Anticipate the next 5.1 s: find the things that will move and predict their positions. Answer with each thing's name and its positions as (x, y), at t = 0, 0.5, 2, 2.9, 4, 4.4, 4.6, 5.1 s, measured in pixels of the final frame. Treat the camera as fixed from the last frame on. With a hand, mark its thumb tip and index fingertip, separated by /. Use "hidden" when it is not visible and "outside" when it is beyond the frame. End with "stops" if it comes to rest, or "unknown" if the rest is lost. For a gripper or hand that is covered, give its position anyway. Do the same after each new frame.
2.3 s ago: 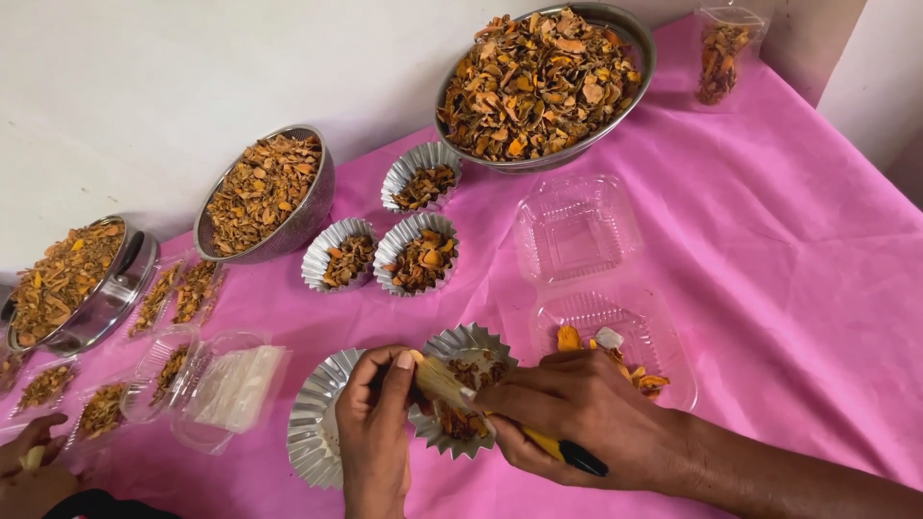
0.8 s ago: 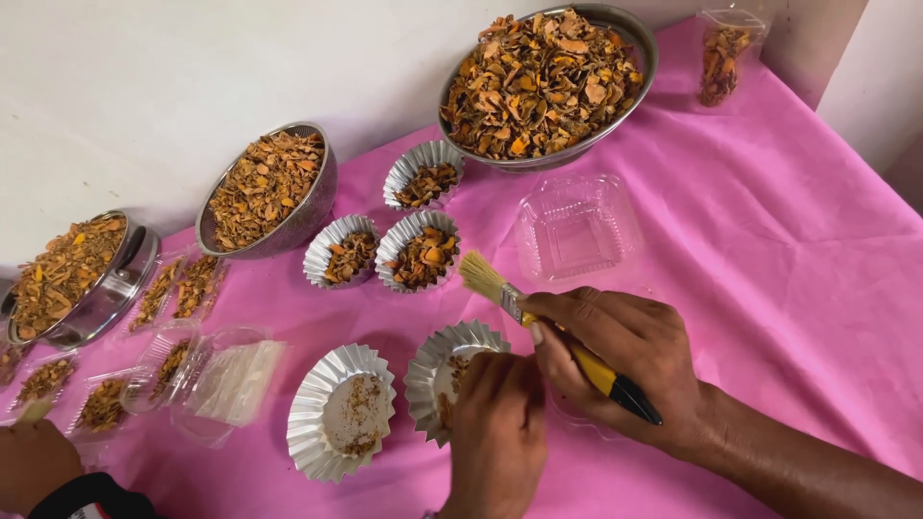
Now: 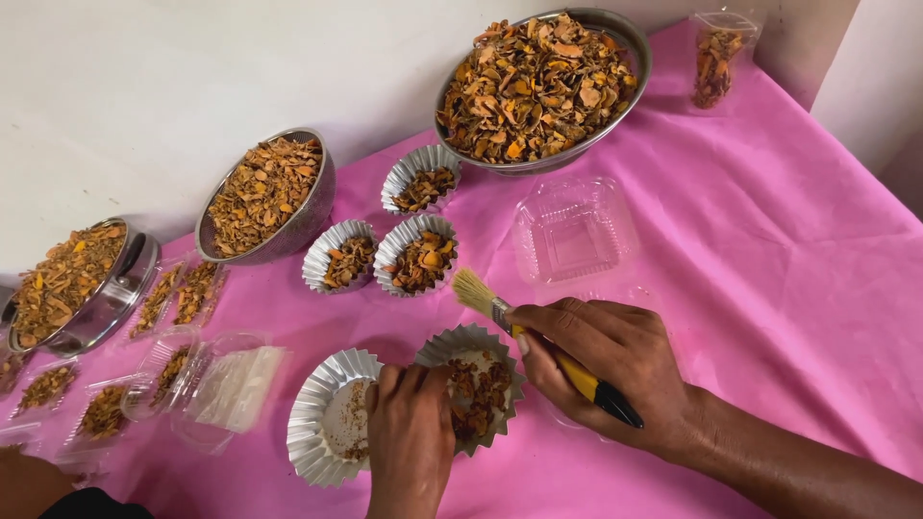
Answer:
yellow and black paintbrush: (545, 350) (537, 361) (523, 398) (584, 295) (571, 349) (552, 362) (548, 359) (540, 363)
left hand: (439, 399)/(449, 382) (463, 388)/(464, 381) (432, 365)/(441, 366) (562, 362)/(566, 353) (471, 405)/(466, 388) (473, 445)/(460, 426) (469, 441)/(463, 415) (460, 413)/(462, 410)
right hand: (522, 340)/(515, 319) (510, 351)/(506, 327) (503, 390)/(482, 371) (562, 286)/(545, 263) (545, 343)/(533, 324) (539, 364)/(517, 327) (535, 362)/(523, 335) (526, 364)/(518, 349)

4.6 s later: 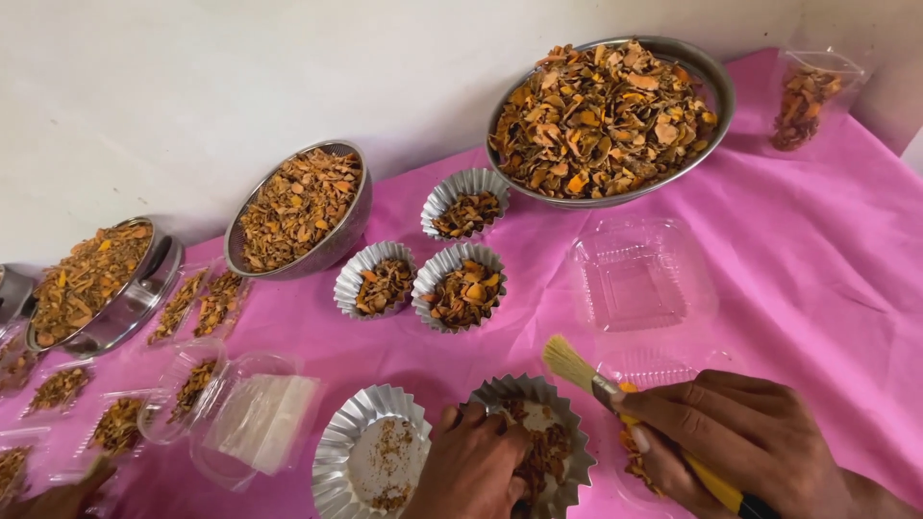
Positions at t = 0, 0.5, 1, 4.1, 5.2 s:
yellow and black paintbrush: (656, 437) (646, 442) (669, 481) (598, 497) outside
left hand: (515, 492)/(508, 461) (510, 463)/(512, 459) (516, 448)/(505, 458) (497, 506)/(490, 497) (640, 408)/(638, 401)
right hand: (638, 438)/(623, 405) (630, 441)/(618, 421) (635, 473)/(622, 445) (589, 507)/(590, 475) outside/(845, 498)

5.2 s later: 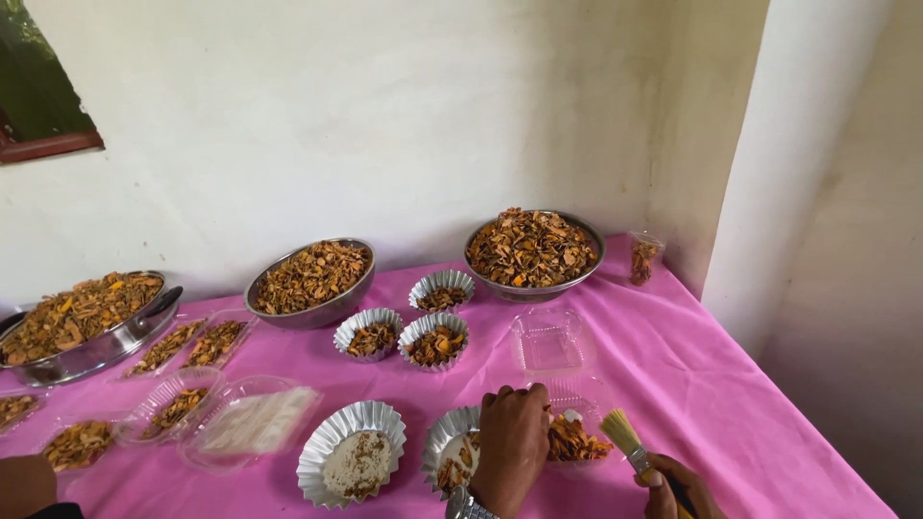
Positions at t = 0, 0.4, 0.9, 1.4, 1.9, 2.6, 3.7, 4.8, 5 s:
yellow and black paintbrush: (653, 479) (651, 478) (510, 500) (612, 469) (673, 481) (663, 489) (554, 511) (532, 509) (611, 482)
dried orange-brown slice: hidden (472, 428) (454, 446) (507, 433) hidden hidden hidden hidden hidden
dried orange-brown slice: hidden hidden hidden hidden hidden hidden hidden (466, 449) (498, 439)
left hand: (543, 413)/(542, 408) (481, 433)/(481, 434) (454, 449)/(468, 448) (504, 433)/(510, 442) (556, 413)/(559, 423) (449, 465)/(460, 455) (450, 463)/(460, 472) (465, 454)/(462, 459) (499, 441)/(499, 441)
right hand: (656, 471)/(651, 458) (656, 468)/(647, 456) (512, 503)/(503, 482) (604, 464)/(594, 438) (671, 470)/(662, 451) (660, 477)/(656, 455) outside/(537, 496) (526, 504)/(513, 492) (604, 479)/(597, 459)

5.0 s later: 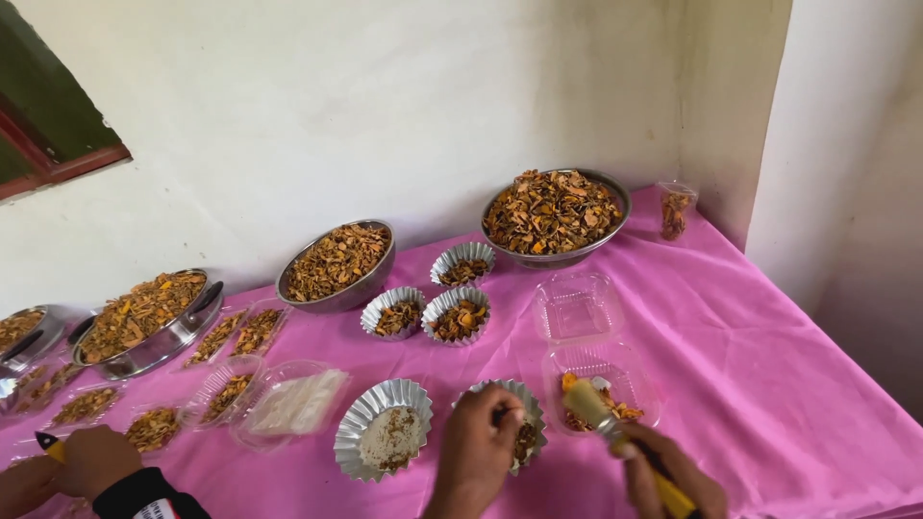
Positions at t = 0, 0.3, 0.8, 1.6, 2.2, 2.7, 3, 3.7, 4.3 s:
yellow and black paintbrush: (635, 454) (691, 443) (697, 449) (700, 451) (698, 456) (579, 468) (565, 469) (672, 451) (714, 463)
dried orange-brown slice: hidden hidden hidden hidden hidden (495, 420) (492, 416) (549, 398) hidden
left hand: (520, 414)/(520, 414) (592, 395)/(590, 397) (468, 445)/(483, 433) (468, 445)/(477, 452) (475, 446)/(477, 442) (491, 428)/(489, 429) (489, 425)/(489, 416) (552, 406)/(550, 404) (495, 404)/(501, 392)
right hand: (628, 451)/(620, 431) (693, 437)/(684, 415) (697, 441)/(689, 420) (695, 445)/(688, 426) (692, 448)/(687, 430) (576, 463)/(568, 443) (559, 469)/(549, 450) (672, 445)/(659, 421) (702, 448)/(697, 426)

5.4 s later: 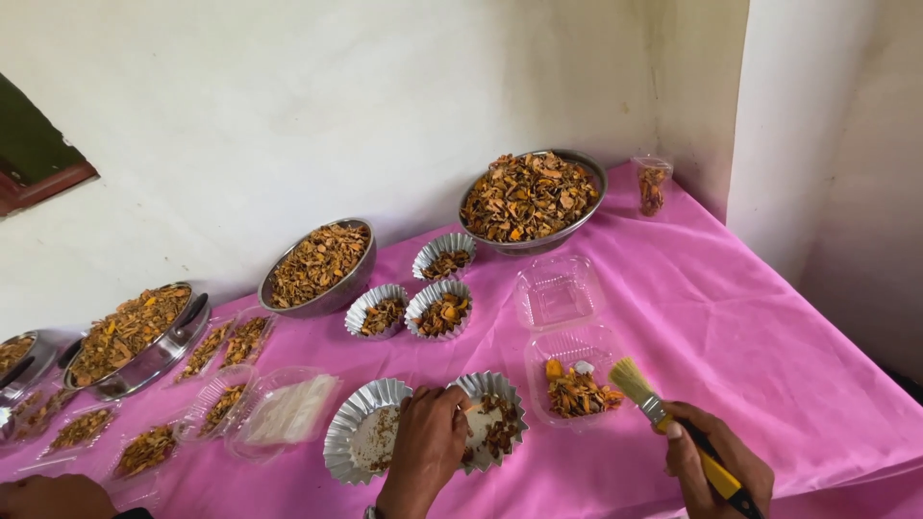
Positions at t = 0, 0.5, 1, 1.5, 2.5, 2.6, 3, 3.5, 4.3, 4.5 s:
yellow and black paintbrush: (685, 440) (551, 460) (556, 462) (681, 424) (688, 431) (690, 431) (689, 427) (504, 465) (509, 461) (557, 439)
dried orange-brown slice: (467, 405) (477, 413) (483, 416) hidden hidden hidden hidden hidden hidden hidden
left hand: (457, 418)/(468, 412) (474, 421)/(477, 418) (475, 425)/(482, 417) (569, 388)/(573, 390) (458, 442)/(466, 424) (466, 442)/(468, 412) (454, 410)/(459, 401) (440, 420)/(446, 415) (443, 427)/(448, 419) (446, 415)/(451, 411)
right hand: (674, 432)/(667, 408) (537, 461)/(526, 444) (549, 468)/(540, 452) (669, 412)/(665, 393) (680, 419)/(678, 398) (681, 421)/(678, 399) (678, 415)/(676, 394) (497, 469)/(488, 443) (505, 474)/(494, 450) (548, 443)/(529, 426)

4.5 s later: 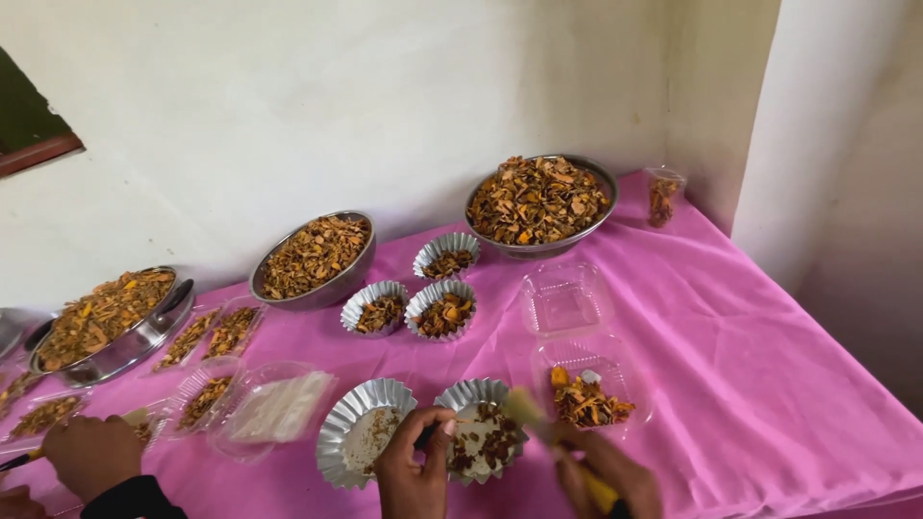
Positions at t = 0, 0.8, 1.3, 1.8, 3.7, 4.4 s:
yellow and black paintbrush: (570, 454) (705, 438) (704, 437) (684, 442) (542, 510) hidden
dried orange-brown slice: hidden hidden hidden (479, 419) (406, 463) (396, 466)
left hand: (449, 423)/(454, 420) (466, 429)/(471, 414) (488, 443)/(495, 435) (467, 423)/(486, 412) (408, 471)/(399, 460) (397, 473)/(389, 463)
right hand: (559, 459)/(540, 439) (702, 432)/(700, 402) (699, 433)/(698, 403) (689, 445)/(677, 418) outside/(545, 492) unknown

